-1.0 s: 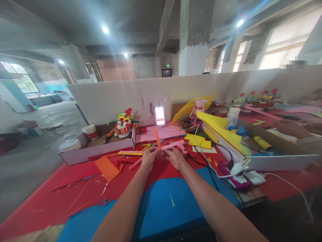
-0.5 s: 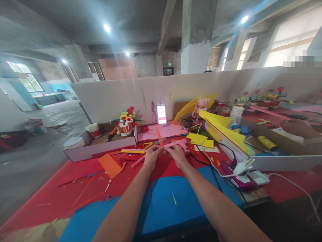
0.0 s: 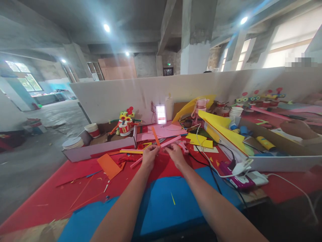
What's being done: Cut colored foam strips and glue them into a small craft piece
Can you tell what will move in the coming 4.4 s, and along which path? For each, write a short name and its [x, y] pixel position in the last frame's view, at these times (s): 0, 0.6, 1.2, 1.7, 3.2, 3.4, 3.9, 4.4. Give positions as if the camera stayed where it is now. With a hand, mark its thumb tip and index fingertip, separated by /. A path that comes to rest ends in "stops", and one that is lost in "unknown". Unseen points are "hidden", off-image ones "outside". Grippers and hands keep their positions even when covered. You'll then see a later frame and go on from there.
joined pink and orange foam strips: [160, 146] [161, 146] [164, 146] [163, 148] [163, 148] [164, 149] [167, 146] [162, 148]
left hand: [162, 147]/[159, 150] [163, 150]/[160, 152] [165, 149]/[164, 151] [164, 148]/[162, 151] [161, 146]/[159, 150] [155, 143]/[153, 147] [158, 144]/[157, 145] [163, 147]/[161, 150]

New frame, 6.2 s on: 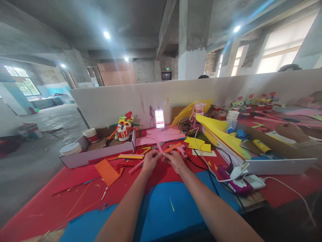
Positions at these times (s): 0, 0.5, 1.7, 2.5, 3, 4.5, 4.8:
right hand: [162, 154]/[163, 154] [161, 154]/[163, 156] [165, 149]/[164, 154] [173, 142]/[173, 148] [162, 152]/[163, 155] stops

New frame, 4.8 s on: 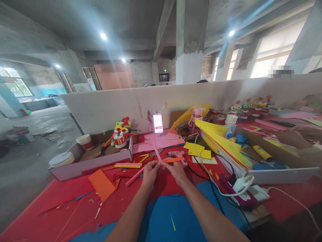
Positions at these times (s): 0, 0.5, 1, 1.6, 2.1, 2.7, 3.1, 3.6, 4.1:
left hand: [163, 162]/[163, 167] [162, 162]/[160, 167] [158, 161]/[156, 165] [161, 163]/[160, 166] [163, 164]/[162, 167] [162, 164]/[161, 166] [164, 164]/[163, 164] [162, 162]/[160, 167] [162, 161]/[161, 164]
right hand: [163, 163]/[164, 166] [165, 158]/[165, 162] [178, 150]/[178, 152] [163, 163]/[163, 163] [162, 163]/[162, 163] [161, 162]/[161, 163] [164, 160]/[164, 161] stops

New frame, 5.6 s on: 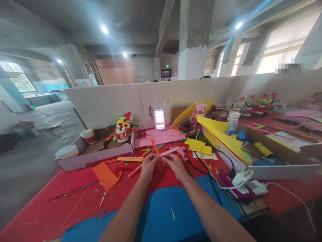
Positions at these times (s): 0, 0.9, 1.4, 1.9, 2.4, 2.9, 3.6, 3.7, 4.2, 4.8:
joined pink and orange foam strips: [159, 155] [162, 155] [161, 156] [161, 157] [165, 155] [163, 157] [164, 154] [164, 154] [163, 155] [167, 162]
left hand: [161, 155]/[159, 160] [164, 156]/[162, 160] [163, 156]/[161, 160] [163, 159]/[161, 161] [165, 158]/[164, 162] [164, 157]/[161, 161] [162, 154]/[161, 159] [164, 156]/[163, 159] [164, 156]/[162, 160] [167, 162]/[163, 165]

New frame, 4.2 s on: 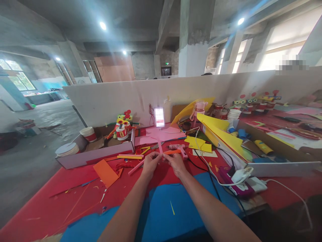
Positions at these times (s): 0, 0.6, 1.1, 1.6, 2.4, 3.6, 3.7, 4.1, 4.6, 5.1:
joined pink and orange foam strips: [163, 153] [166, 159] [165, 166] [161, 153] [161, 154] [163, 154] [163, 154] [163, 153] [161, 154] [161, 154]
left hand: [164, 154]/[162, 158] [166, 159]/[162, 162] [166, 164]/[162, 166] [162, 154]/[160, 158] [162, 156]/[160, 158] [164, 155]/[161, 159] [164, 154]/[161, 158] stops
right hand: [163, 154]/[163, 156] [165, 153]/[164, 157] [176, 143]/[175, 147] [162, 153]/[162, 156] [163, 154]/[163, 155] [162, 154]/[164, 156] [162, 154]/[164, 156] [163, 153]/[165, 154] [162, 154]/[163, 156] [160, 157]/[162, 156]

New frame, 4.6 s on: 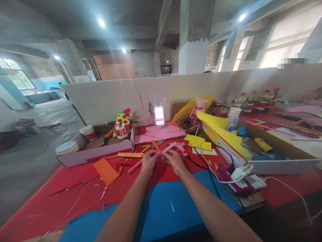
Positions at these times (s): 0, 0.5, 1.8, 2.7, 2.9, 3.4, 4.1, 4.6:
left hand: [162, 151]/[160, 156] [161, 152]/[160, 156] [158, 150]/[155, 154] [162, 151]/[159, 155] [153, 146]/[155, 150] [164, 153]/[161, 156] [166, 153]/[164, 155] [166, 154]/[165, 156]

